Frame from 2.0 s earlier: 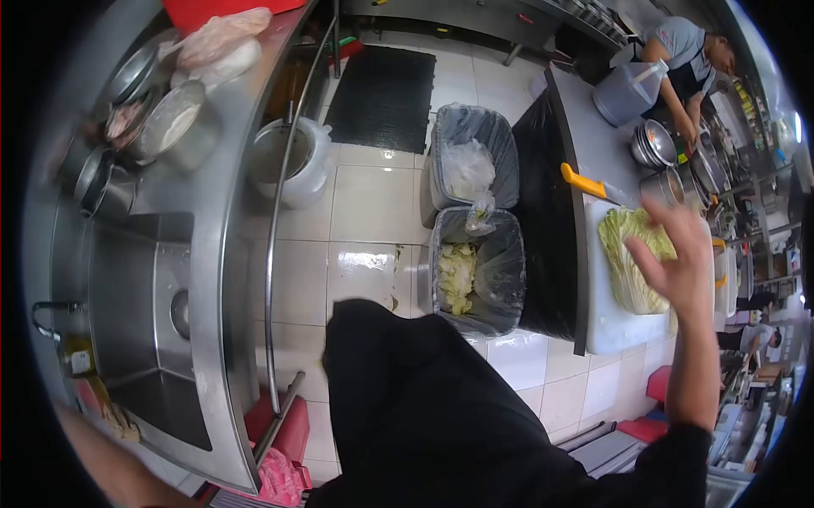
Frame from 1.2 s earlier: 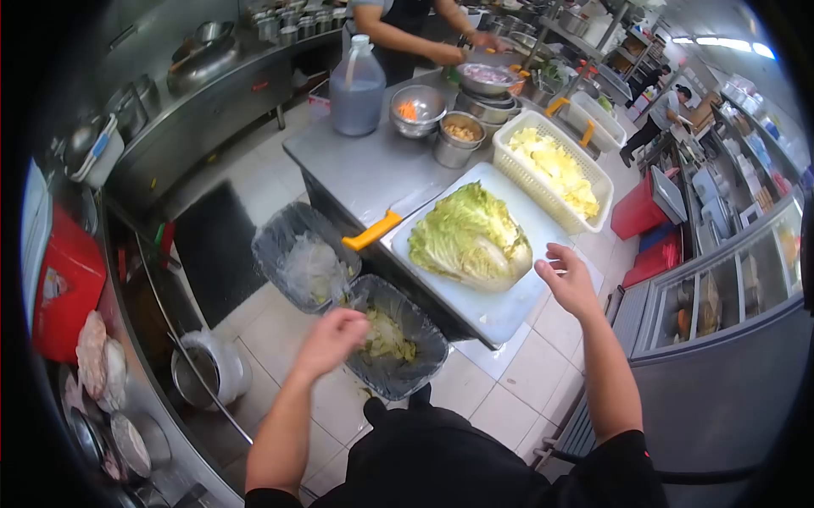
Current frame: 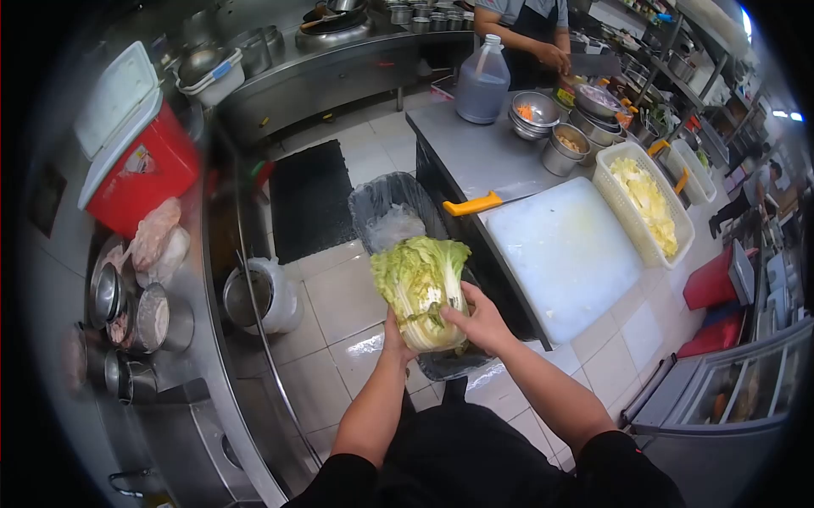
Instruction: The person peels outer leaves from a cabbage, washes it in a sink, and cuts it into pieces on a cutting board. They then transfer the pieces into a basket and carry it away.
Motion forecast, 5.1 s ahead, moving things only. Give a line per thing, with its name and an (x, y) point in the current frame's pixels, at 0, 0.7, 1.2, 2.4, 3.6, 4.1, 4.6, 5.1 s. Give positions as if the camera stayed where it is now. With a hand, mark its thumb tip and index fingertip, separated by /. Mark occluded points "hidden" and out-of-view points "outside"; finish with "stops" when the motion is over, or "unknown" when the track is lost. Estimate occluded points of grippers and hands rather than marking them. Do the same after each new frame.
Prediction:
napa cabbage head: (421, 291) (417, 304) (399, 286) (400, 298) (405, 288) (388, 289) (391, 298) (378, 287)
outer cabbage leaf: (452, 273) (449, 304) (439, 273) hidden hidden hidden hidden hidden
outer cabbage leaf: hidden hidden hidden hidden (415, 267) (437, 267) (457, 293) (485, 301)
left hand: (390, 297)/(419, 289) (385, 305)/(412, 299) (360, 301)/(393, 287) (364, 308)/(388, 294) (363, 300)/(392, 282) (348, 306)/(374, 285) (353, 306)/(382, 286) (368, 309)/(380, 289)
right hand: (442, 311)/(456, 283) (444, 338)/(444, 327) (418, 333)/(442, 290) (439, 311)/(437, 306) (428, 295)/(439, 287) (426, 305)/(438, 297) (435, 335)/(435, 321) (455, 315)/(452, 307)

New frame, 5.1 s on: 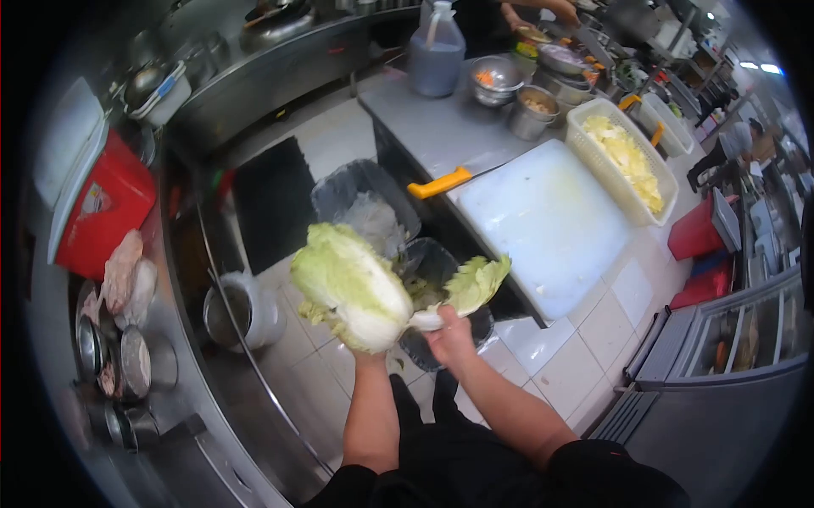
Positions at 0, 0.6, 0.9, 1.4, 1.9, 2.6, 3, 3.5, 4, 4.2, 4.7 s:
napa cabbage head: (352, 288) (356, 286) (395, 275) (387, 273) (377, 284) (357, 290) (342, 296) (395, 268) (389, 276) (382, 297) (344, 322)
outer cabbage leaf: hidden hidden hidden hidden hidden (412, 265) (434, 282) hidden hidden hidden hidden
left hand: (345, 315)/(355, 290) (325, 306)/(346, 287) (351, 291)/(387, 282) (375, 290)/(382, 280) (342, 302)/(362, 286) (331, 311)/(347, 290) (319, 313)/(344, 292) (327, 295)/(358, 281) (345, 287)/(382, 269) (361, 292)/(380, 274) (316, 322)/(341, 296)
right hand: (437, 307)/(434, 299) (425, 288)/(431, 283) (427, 270)/(411, 273) (408, 316)/(426, 280) (433, 302)/(437, 295) (405, 324)/(402, 309) (414, 318)/(428, 306) (439, 267)/(402, 264) (407, 334)/(431, 258) (405, 318)/(424, 271) (372, 350)/(397, 286)

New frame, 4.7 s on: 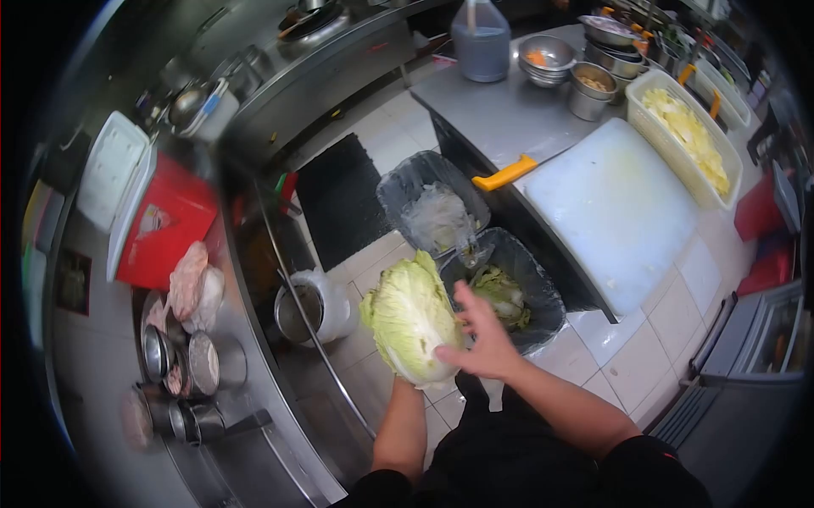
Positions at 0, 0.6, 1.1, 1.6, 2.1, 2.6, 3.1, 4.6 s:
napa cabbage head: (412, 320) (446, 296) (292, 412) (253, 478) (255, 498) (245, 492) (268, 496) outside
chrome faucet handle: hidden hidden outside (235, 507) (231, 496) stops
left hand: (383, 322)/(410, 294) (414, 326)/(427, 293) (260, 468)/(252, 410) (233, 492)/(234, 499) outside outside/(257, 504) outside outside/(284, 505)
right hand: (439, 351)/(465, 285) (465, 325)/(471, 278) (330, 383)/(308, 375) (238, 464)/(241, 469) (243, 484)/(254, 491) (233, 474)/(243, 484) (252, 481)/(265, 488) outside/(261, 496)

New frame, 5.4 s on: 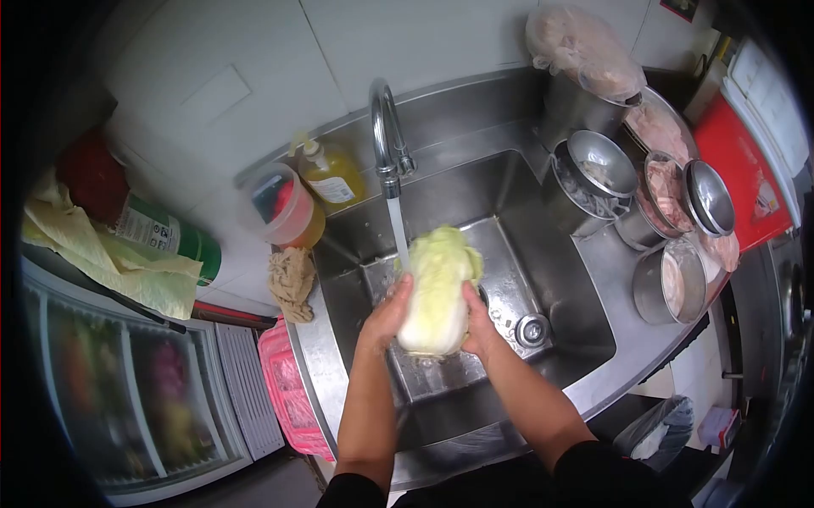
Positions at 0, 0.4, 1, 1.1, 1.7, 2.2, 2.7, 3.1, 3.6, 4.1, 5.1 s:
napa cabbage head: (436, 291) (443, 282) (415, 277) (425, 277) (389, 294) (397, 298) (452, 281) (394, 294) (435, 254) (466, 259) (559, 340)
round metal sink strainer: hidden hidden hidden hidden (458, 305) (477, 363) stops
chrome faucet handle: (406, 165) (406, 165) (406, 165) (406, 165) (406, 165) (406, 165) (406, 165) (406, 165) (406, 165) (406, 165) (389, 162)
left hand: (411, 282)/(403, 274) (436, 320)/(391, 282) (369, 288)/(398, 266) (375, 283)/(406, 273) (362, 316)/(403, 291) (363, 324)/(385, 302) (406, 292)/(387, 291) (366, 303)/(386, 282) (452, 300)/(392, 290) (449, 319)/(422, 294) (392, 152)/(393, 150)
right hand: (461, 283)/(440, 285) (471, 262)/(439, 270) (447, 236)/(416, 249) (452, 234)/(420, 250) (471, 305)/(486, 312) (456, 308)/(464, 314) (487, 272)/(454, 269) (411, 272)/(439, 251) (480, 259)/(443, 244) (507, 255)/(468, 242) (600, 343)/(562, 314)

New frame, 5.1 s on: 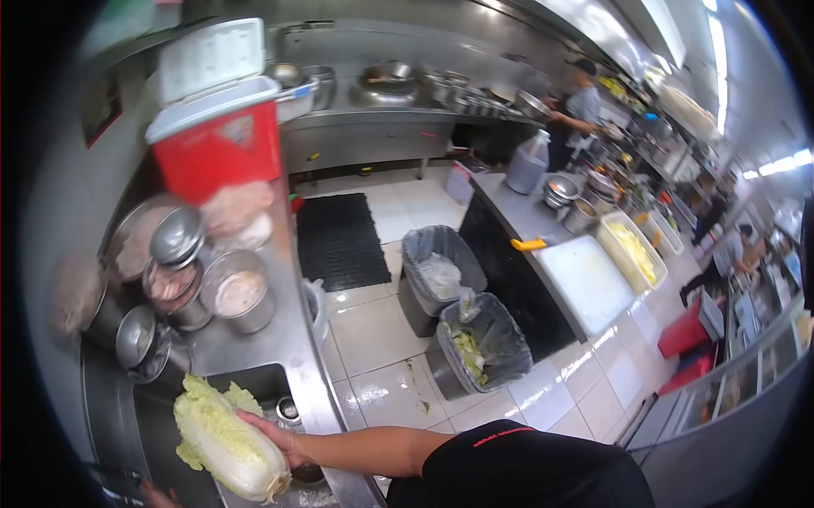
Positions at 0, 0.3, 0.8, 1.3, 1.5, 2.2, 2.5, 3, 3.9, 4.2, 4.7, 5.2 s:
napa cabbage head: (232, 441) (275, 385) (560, 266) (619, 278) (615, 280) (594, 267) stops
yellow-handled knife: (546, 244) (546, 244) (546, 244) (546, 244) (546, 244) (551, 239) (545, 233) (595, 257) (577, 257) (591, 248) (586, 260) (598, 248)
left hand: (130, 479)/(132, 476) (150, 455)/(147, 454) (410, 350)/(389, 340) (563, 277)/(553, 268) (559, 265)/(553, 255) (548, 251)/(540, 237) (532, 247)/(530, 236) (579, 275)/(579, 264) (570, 267)/(564, 270) (577, 263)/(574, 256) (568, 273)/(567, 265) (577, 261)/(580, 253)
right hand: (236, 408)/(214, 432) (300, 354)/(264, 370) (589, 262)/(563, 255) (632, 269)/(617, 278) (621, 272)/(623, 278) (588, 274)/(600, 256) (599, 270)/(604, 254) (597, 269)/(600, 259) (597, 272)/(599, 257) (603, 273)/(605, 255) (603, 276)/(606, 261) (603, 275)/(611, 261)

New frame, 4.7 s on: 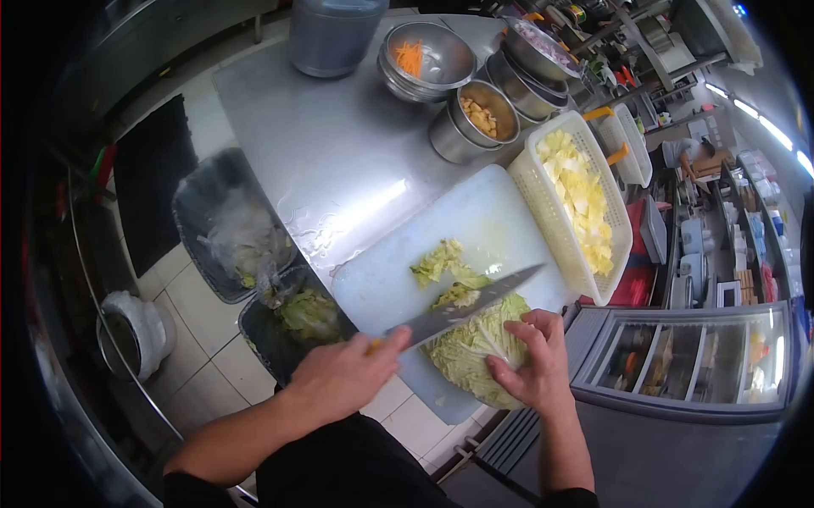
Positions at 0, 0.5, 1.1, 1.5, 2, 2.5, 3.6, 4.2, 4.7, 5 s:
napa cabbage head: (481, 348) (481, 339) (483, 341) (479, 340) (485, 344) (486, 345) (478, 356) (475, 366) (471, 364) (478, 341)
yellow-handled knife: (455, 314) (489, 317) (456, 310) (514, 351) (444, 306) (524, 339) (454, 294) (501, 298) (471, 297) (470, 277)
left hand: (391, 371)/(398, 333) (409, 377)/(425, 344) (377, 368)/(390, 334) (427, 392)/(451, 362) (353, 345)/(369, 318) (434, 364)/(462, 339) (348, 321)/(354, 305) (415, 325)/(412, 312) (397, 324)/(387, 318) (404, 297)/(392, 288)
right hand: (493, 362)/(510, 325) (491, 366)/(523, 337) (495, 361)/(530, 342) (479, 380)/(512, 363) (483, 376)/(518, 359) (484, 383)/(508, 372) (450, 398)/(511, 356) (444, 405)/(497, 376) (442, 406)/(501, 374) (464, 367)/(534, 334)

